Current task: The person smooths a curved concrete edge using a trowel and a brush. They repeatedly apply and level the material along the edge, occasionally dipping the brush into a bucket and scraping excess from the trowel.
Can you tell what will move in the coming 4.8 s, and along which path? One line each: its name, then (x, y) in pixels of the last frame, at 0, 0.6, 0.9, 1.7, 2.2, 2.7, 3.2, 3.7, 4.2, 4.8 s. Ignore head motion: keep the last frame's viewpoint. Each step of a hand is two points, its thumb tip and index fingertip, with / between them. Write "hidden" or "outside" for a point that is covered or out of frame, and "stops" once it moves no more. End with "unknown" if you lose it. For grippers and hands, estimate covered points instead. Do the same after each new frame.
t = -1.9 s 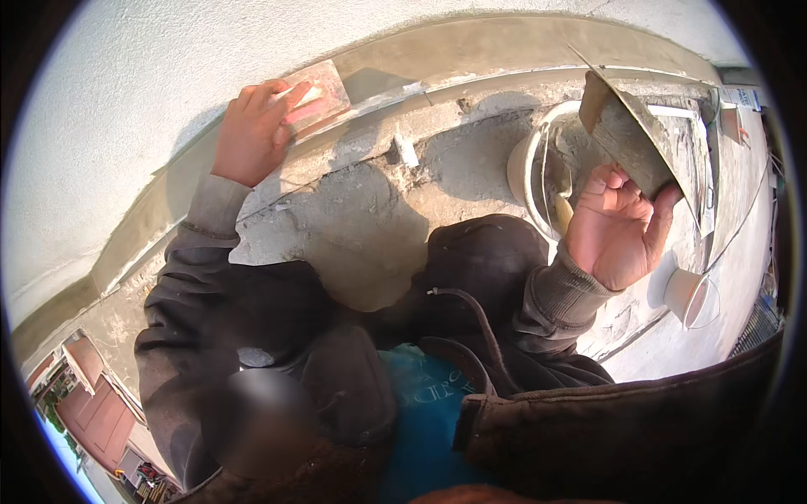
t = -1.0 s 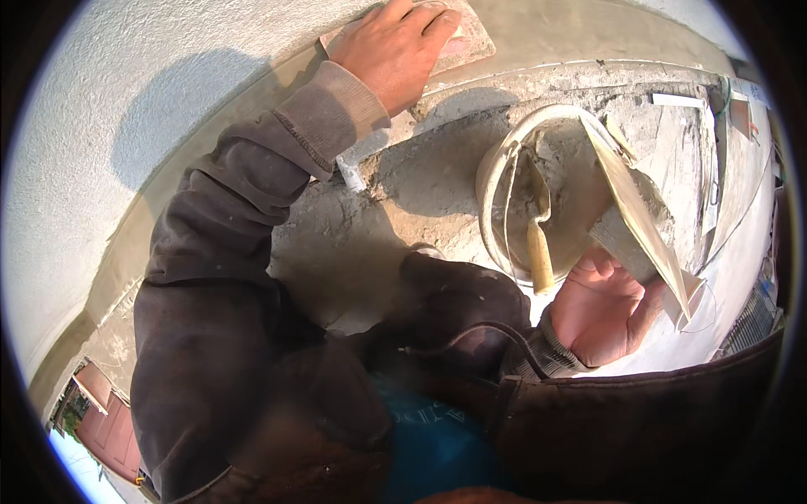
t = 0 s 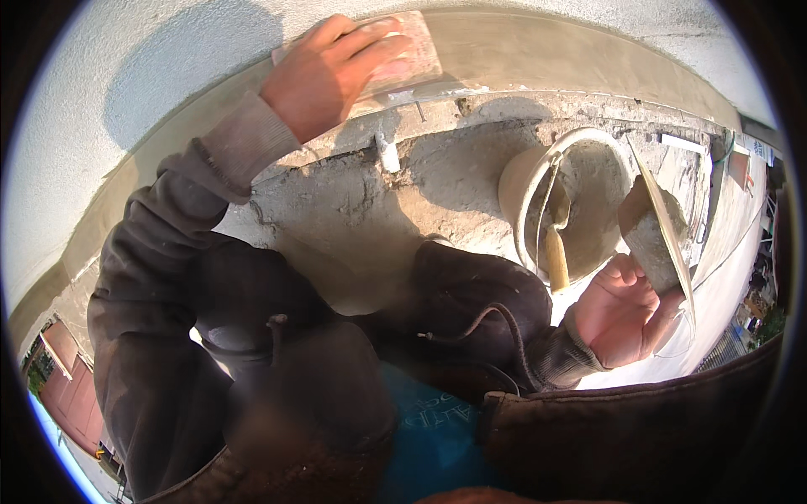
red rectangular plastering float: (372, 55) (404, 52) (321, 100) (375, 60) (406, 49) (257, 102) (99, 209) (395, 51) (251, 99) outside
cement-covered mortar hawk board: (658, 229) (652, 220) (647, 212) (641, 203) (641, 200) (649, 196) (621, 188) (650, 243) (662, 327) (576, 180)
left hand: (368, 70)/(405, 48) (410, 67)/(443, 47) (324, 119)/(354, 91) (378, 72)/(412, 48) (405, 64)/(443, 42) (260, 112)/(291, 85) (102, 218)/(107, 197) (394, 63)/(429, 53) (246, 97)/(267, 76) unknown
right hand: (675, 312)/(685, 267) (682, 300)/(684, 248) (677, 298)/(682, 249) (673, 286)/(678, 238) (678, 289)/(680, 239) (685, 276)/(685, 225) (670, 270)/(665, 217) (668, 338)/(690, 291) (661, 358)/(681, 341) (577, 195)/(579, 173)

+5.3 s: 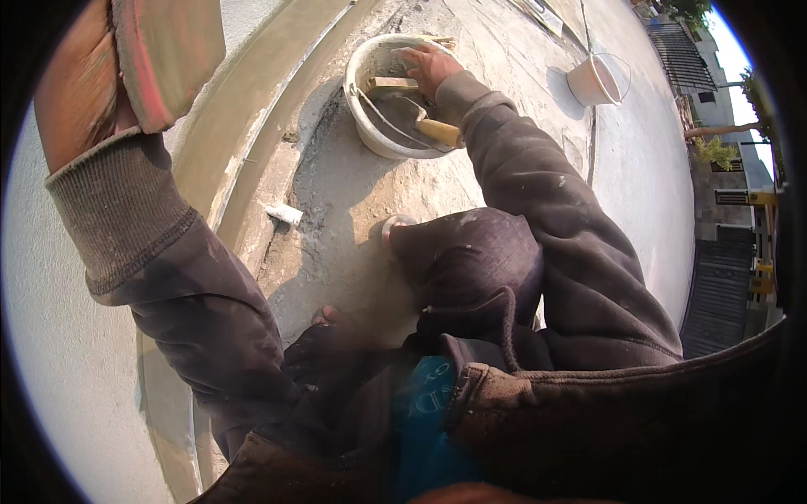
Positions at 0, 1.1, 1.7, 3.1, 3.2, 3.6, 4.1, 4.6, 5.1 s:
red rectangular plastering float: hidden (538, 51) (524, 74) (435, 353) (417, 385) (387, 468) (409, 437) (401, 329) (537, 204)
cement-covered mortar hawk board: (397, 83) hidden (397, 101) stops
white water bucket: hidden outside outside outside outside outside outside outside (320, 385)
right hand: (408, 77)/(390, 64) (540, 59)/(522, 54) (495, 126)/(456, 132) (420, 350)/(425, 345) (413, 387)/(420, 379) (362, 470)/(374, 457) (385, 435)/(394, 428) (376, 309)/(374, 323) (522, 178)/(515, 190)

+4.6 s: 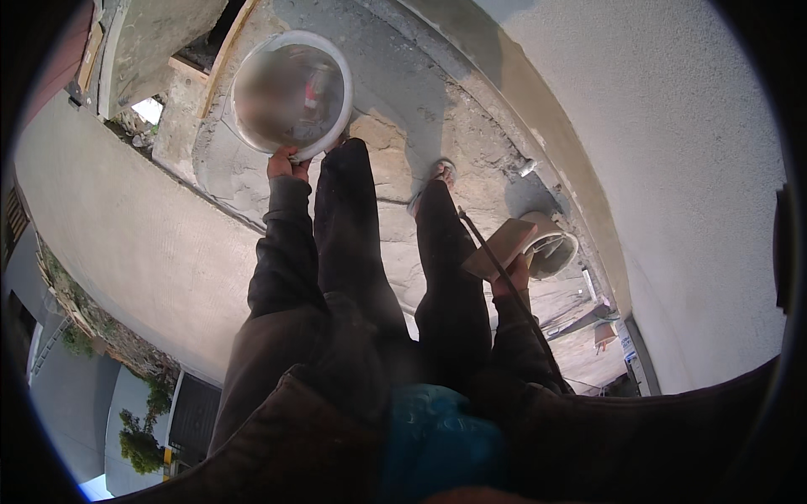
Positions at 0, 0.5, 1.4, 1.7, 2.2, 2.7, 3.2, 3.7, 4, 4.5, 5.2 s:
red rectangular plastering float: (499, 248) (491, 301) (472, 263) (470, 236) (511, 227) (584, 243) (567, 152) (598, 216) (587, 194) (562, 151) (509, 84)
white water bucket: (291, 96) (409, 127) (427, 134) stops
wooden-handled paintbrush: (129, 23) (129, 23) (413, 137) (386, 136) (467, 211) (516, 239) (503, 233) (521, 232) (511, 235) (508, 233) (500, 223)
left hand: (290, 145)/(289, 138) (393, 164)/(382, 150) (419, 135)/(413, 130) (378, 133)/(374, 130) (440, 209)/(443, 206) (504, 244)/(500, 240) (495, 232)/(491, 231) (511, 236)/(509, 234) (508, 234)/(506, 231) (510, 228)/(508, 227) (494, 225)/(492, 225)
right hand: (517, 247)/(502, 235) (507, 298)/(498, 292) (485, 265)/(483, 249) (480, 240)/(478, 223) (520, 240)/(518, 217) (589, 246)/(595, 230) (555, 137)/(552, 123) (596, 217)/(596, 211) (546, 107)/(542, 93) (536, 84)/(532, 70) (515, 91)/(512, 74)

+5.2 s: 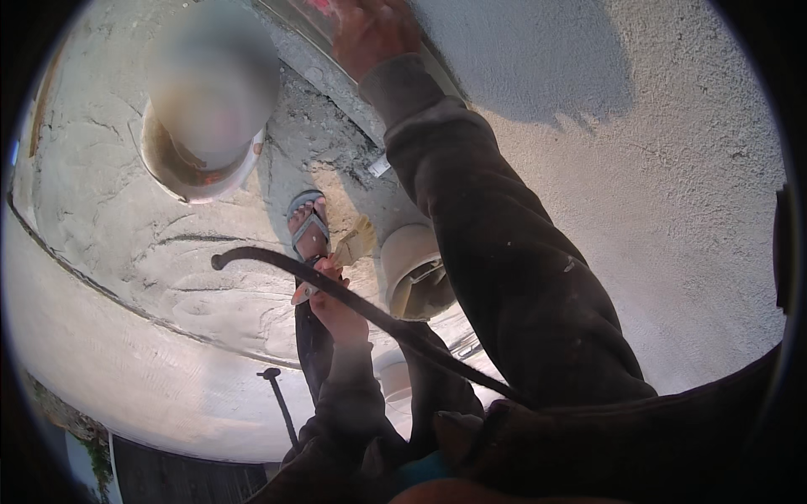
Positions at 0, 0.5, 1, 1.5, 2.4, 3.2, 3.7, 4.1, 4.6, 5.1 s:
red rectangular plastering float: (330, 10) (372, 40) (410, 83) (452, 221) (328, 28) (359, 38) (421, 107) (438, 100) (426, 131) (514, 310)
white mortar bucket with wire handle: (419, 273) (419, 273) (419, 273) (419, 273) (419, 273) (419, 273) (419, 273) (419, 273) (419, 273) (443, 297)
wooden-handled paintbrush: (337, 257) (342, 254) (338, 247) (358, 253) (350, 248) (350, 250) (353, 248) (344, 246) (335, 262) (400, 270)
left hand: (323, 264)/(326, 261) (328, 260)/(331, 255) (315, 260)/(322, 250) (333, 271)/(341, 258) (327, 256)/(333, 250) (326, 260)/(331, 254) (329, 259)/(333, 254) (321, 260)/(323, 253) (308, 275)/(314, 263) (371, 271)/(371, 259)
right hand: (343, 21)/outside (384, 46)/(369, 25) (405, 79)/(386, 49) (463, 225)/(460, 196) (334, 33)/(316, 12) (368, 44)/(359, 23) (418, 110)/(404, 85) (441, 107)/(434, 87) (429, 103)/(427, 84) (521, 308)/(522, 297)

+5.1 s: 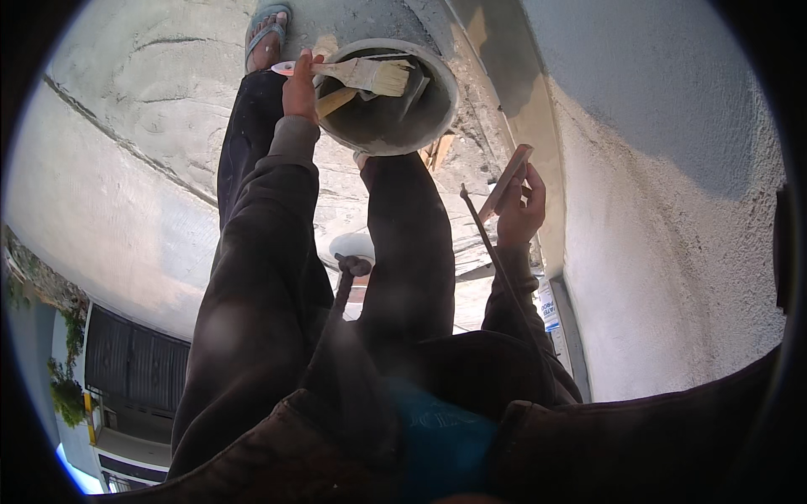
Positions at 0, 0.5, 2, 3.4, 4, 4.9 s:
red rectangular plastering float: (506, 181) (467, 205) (432, 15) hidden hidden outside
cement-covered mortar hawk board: (410, 91) (406, 89) (157, 87) stops
white mortar bucket with wire handle: (385, 98) (374, 99) (146, 97) stops
wooden-handled paintbrush: (347, 72) (388, 146) (290, 30) hidden hidden hidden
left hand: (300, 51)/(317, 56) (349, 103)/(369, 117) (219, 35)/(261, 26) unknown
right hand: (515, 179)/(522, 169) (479, 204)/(491, 190) (448, 9)/outside unknown

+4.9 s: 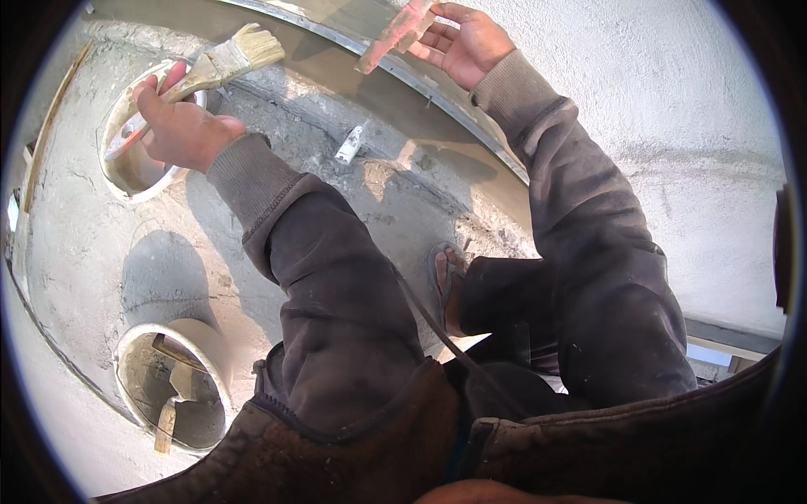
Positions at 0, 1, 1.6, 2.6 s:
red rectangular plastering float: (397, 31) (356, 16) stops
wooden-handled paintbrush: (202, 76) (296, 85) (305, 91) (313, 93)
left hand: (153, 76)/(155, 81) (338, 29)/(296, 35) (338, 25)/(306, 46) (350, 28)/(310, 36)
right hand: (436, 9)/(413, 10) (412, 193)/(406, 187) (422, 204)/(414, 199) (415, 200)/(408, 196)

